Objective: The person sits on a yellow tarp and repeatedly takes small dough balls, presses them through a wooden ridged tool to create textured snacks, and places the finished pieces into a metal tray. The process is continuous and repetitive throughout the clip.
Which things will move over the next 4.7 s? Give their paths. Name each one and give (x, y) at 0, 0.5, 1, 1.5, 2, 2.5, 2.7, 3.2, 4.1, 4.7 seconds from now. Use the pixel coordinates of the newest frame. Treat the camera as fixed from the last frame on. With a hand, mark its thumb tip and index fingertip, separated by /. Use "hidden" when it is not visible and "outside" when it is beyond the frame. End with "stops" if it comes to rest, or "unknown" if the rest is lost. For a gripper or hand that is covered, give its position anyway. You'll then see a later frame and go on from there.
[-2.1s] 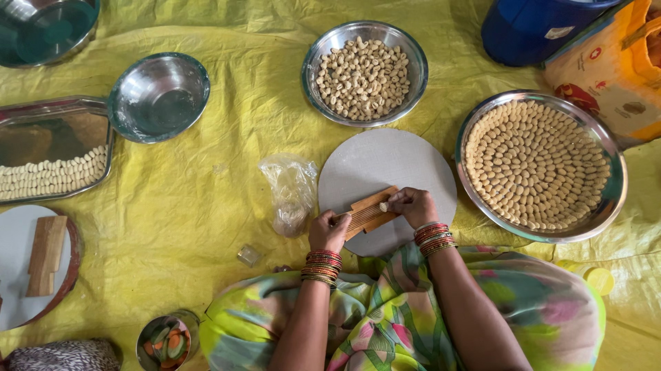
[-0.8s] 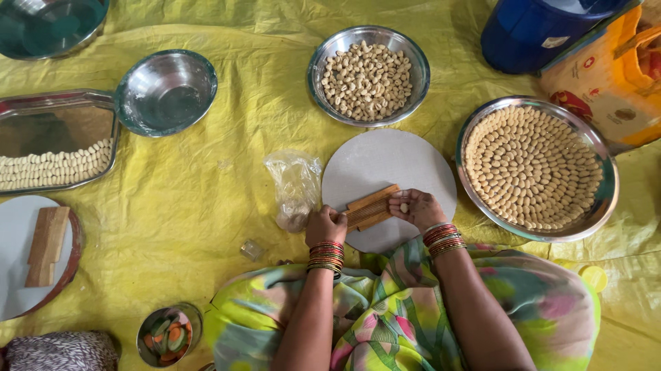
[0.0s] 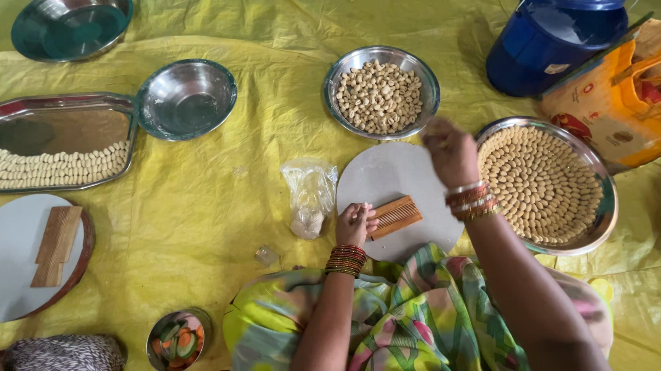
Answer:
small dough piece: hidden hidden (393, 231) (412, 194) (415, 192) (421, 199) (413, 195) (416, 194) hidden hidden
left hand: (364, 202)/(370, 206) (386, 205)/(396, 198) (395, 213)/(405, 214) (382, 221)/(376, 201) (368, 200)/(372, 222) (398, 219)/(389, 208) (391, 230)/(389, 212) (368, 230)/(359, 215) (370, 246)/(353, 222) (375, 212)/(367, 222)
right hand: (430, 137)/(429, 128) (392, 234)/(387, 222) (407, 223)/(395, 209) (415, 197)/(413, 189) (427, 193)/(418, 190) (427, 183)/(418, 195) (418, 198)/(414, 195) (421, 193)/(415, 196) (418, 201)/(415, 197) (396, 214)/(393, 210)

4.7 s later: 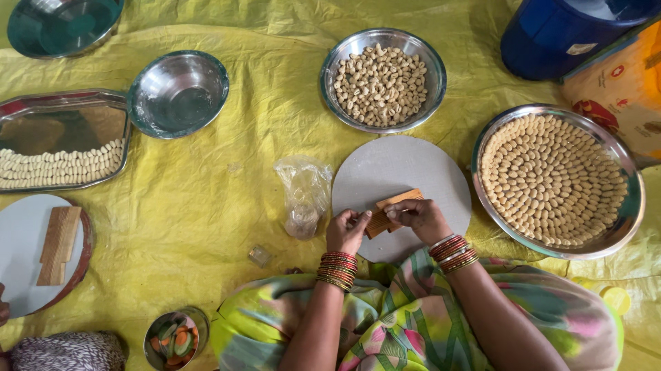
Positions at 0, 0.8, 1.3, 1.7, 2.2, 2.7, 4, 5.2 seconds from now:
small dough piece: hidden (385, 220) (391, 218) (395, 216) (399, 215) (403, 214) hidden (380, 220)
left hand: (370, 213)/(362, 223) (370, 214)/(363, 228) (369, 215)/(363, 229) (368, 215)/(363, 230) (369, 216)/(362, 231) (360, 214)/(354, 222) (364, 203)/(371, 197) (376, 208)/(384, 216)
right hand: (393, 215)/(390, 210) (386, 221)/(389, 216) (395, 218)/(395, 214) (400, 214)/(400, 211) (406, 215)/(407, 212) (417, 203)/(409, 205) (374, 239)/(369, 222) (383, 222)/(380, 209)

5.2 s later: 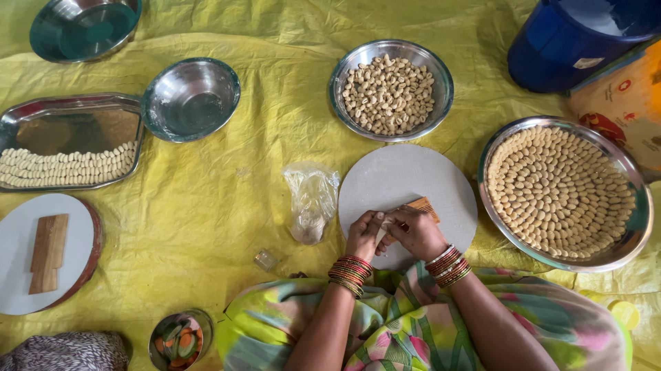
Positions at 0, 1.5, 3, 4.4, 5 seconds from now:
wooden ridged tool: (410, 213) (410, 213) (394, 223) (389, 218) (386, 220)
small dough piece: (384, 226) (392, 223) hidden (435, 199) (435, 199)
left hand: (381, 214)/(388, 223) (383, 228)/(383, 212) (367, 247)/(359, 223) (368, 241)/(357, 228) (359, 237)/(357, 227)
right hand: (388, 228)/(384, 215) (390, 227)/(392, 218) (417, 206)/(415, 204) (415, 223)/(408, 205) (415, 216)/(415, 213)

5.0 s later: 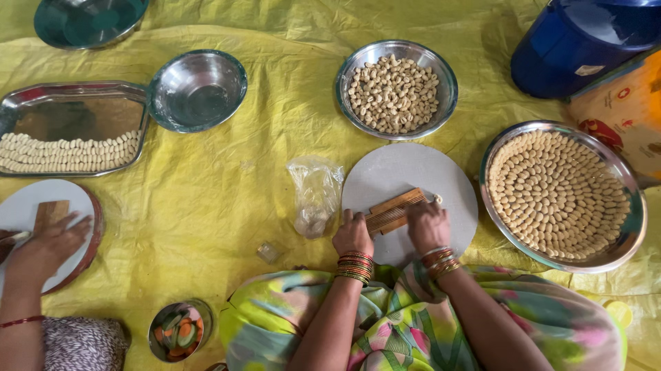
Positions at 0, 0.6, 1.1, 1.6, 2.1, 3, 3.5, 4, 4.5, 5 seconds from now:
right hand: (416, 213)/(416, 210) (412, 202)/(413, 205) (405, 204)/(410, 204) (392, 217)/(392, 220) (391, 213)/(397, 212) (388, 209)/(398, 211) (398, 205)/(409, 208) (412, 201)/(424, 204) (413, 204)/(426, 209) (406, 208)/(417, 212)

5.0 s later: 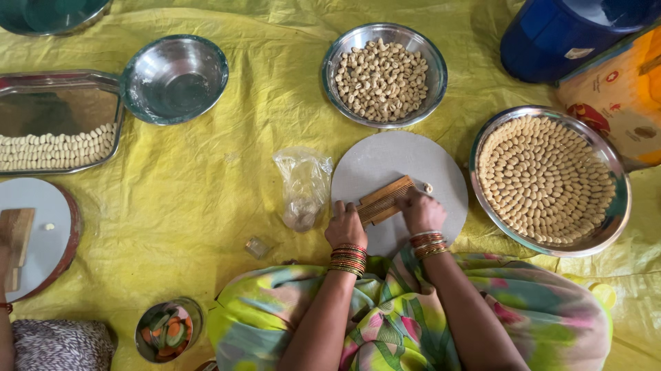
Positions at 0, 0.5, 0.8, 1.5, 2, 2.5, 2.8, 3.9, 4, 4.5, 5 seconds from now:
right hand: (396, 199)/(407, 203) (393, 200)/(405, 204) (385, 203)/(394, 207) (408, 190)/(413, 190) (392, 197)/(396, 197) (407, 200)/(394, 194) (405, 204)/(389, 199) (408, 206)/(394, 199) (392, 215)/(379, 206) (402, 215)/(387, 203) (416, 209)/(401, 199)

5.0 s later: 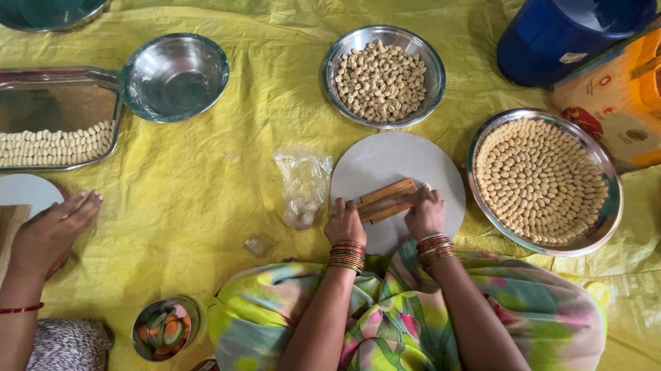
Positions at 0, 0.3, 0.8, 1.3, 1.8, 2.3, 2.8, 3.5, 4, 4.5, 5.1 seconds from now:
right hand: (415, 208)/(400, 198) (413, 210)/(398, 202) (411, 211)/(394, 201) (408, 213)/(392, 201) (400, 218)/(385, 203) (396, 216)/(379, 204) (393, 217)/(373, 205) (413, 208)/(397, 195) (368, 236)/(359, 217) (420, 194)/(416, 189) (409, 198)/(407, 192)

